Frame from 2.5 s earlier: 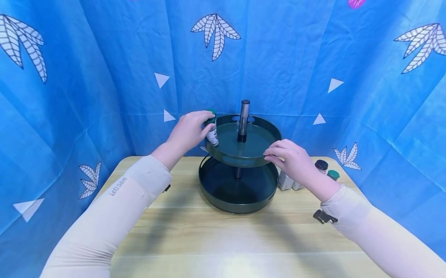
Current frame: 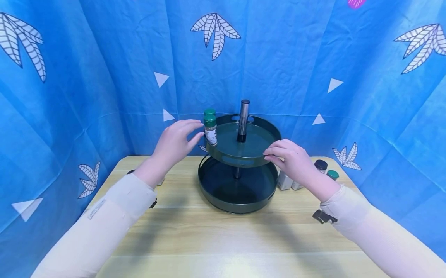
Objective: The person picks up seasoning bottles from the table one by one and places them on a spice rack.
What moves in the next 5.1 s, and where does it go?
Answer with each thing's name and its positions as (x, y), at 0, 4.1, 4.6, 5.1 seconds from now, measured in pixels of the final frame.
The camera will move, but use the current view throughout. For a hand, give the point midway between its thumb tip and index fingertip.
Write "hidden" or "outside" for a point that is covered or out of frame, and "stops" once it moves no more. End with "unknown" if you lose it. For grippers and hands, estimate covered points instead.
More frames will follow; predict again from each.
left hand: (200, 130) (155, 161) stops

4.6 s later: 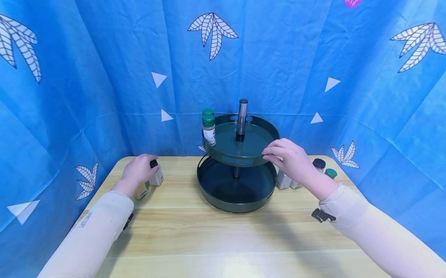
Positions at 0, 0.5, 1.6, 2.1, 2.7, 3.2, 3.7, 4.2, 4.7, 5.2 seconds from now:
black-capped jar of white seasoning: (156, 173) (156, 173) (160, 179) (166, 180) (170, 180) (172, 176) (176, 168) (181, 158) (183, 149) (188, 139)
left hand: (154, 162) (154, 162) (159, 169) (165, 171) (170, 171) (173, 167) (177, 159) (181, 148) (182, 140) (184, 130)

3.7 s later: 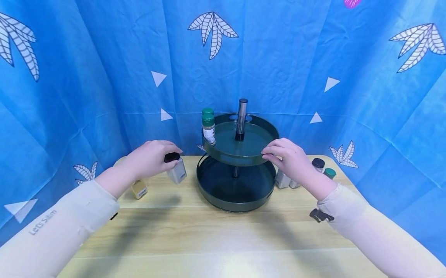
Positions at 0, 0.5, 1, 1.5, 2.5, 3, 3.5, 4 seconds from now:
black-capped jar of white seasoning: (176, 168) (181, 158) (183, 148) (188, 138) (203, 131) (210, 132) (213, 135) (216, 137)
left hand: (176, 159) (181, 148) (182, 139) (184, 129) (198, 122) (204, 122) (211, 126) (215, 127)

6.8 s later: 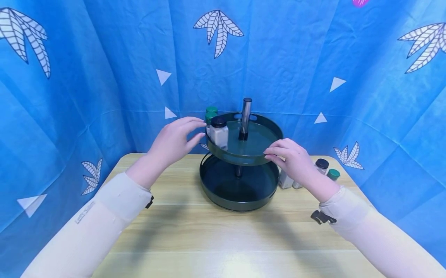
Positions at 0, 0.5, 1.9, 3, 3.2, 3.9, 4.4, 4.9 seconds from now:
left hand: (202, 131) (192, 134) (159, 153) (145, 163) (144, 165) (141, 168) stops

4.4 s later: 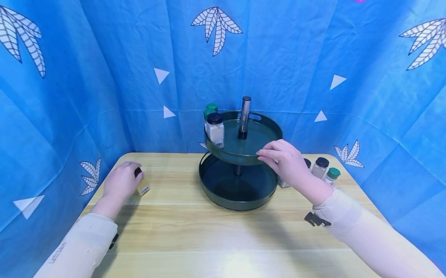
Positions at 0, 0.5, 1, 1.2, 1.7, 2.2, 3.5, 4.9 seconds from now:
black-capped jar of yellow seasoning: (141, 182) (142, 183) (142, 183) (142, 183) (146, 180) (147, 177) (167, 167) (191, 146)
left hand: (137, 170) (137, 171) (138, 171) (138, 172) (142, 169) (143, 166) (164, 159) (185, 136)

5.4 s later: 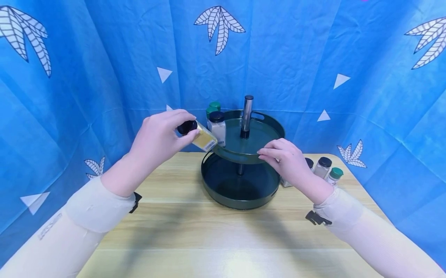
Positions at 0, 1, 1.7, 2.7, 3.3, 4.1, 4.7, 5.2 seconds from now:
black-capped jar of yellow seasoning: (200, 136) (218, 133) (223, 134) (228, 137) stops
left hand: (193, 126) (211, 120) (219, 121) (229, 125) (231, 127) (230, 129) (228, 132) (224, 140)

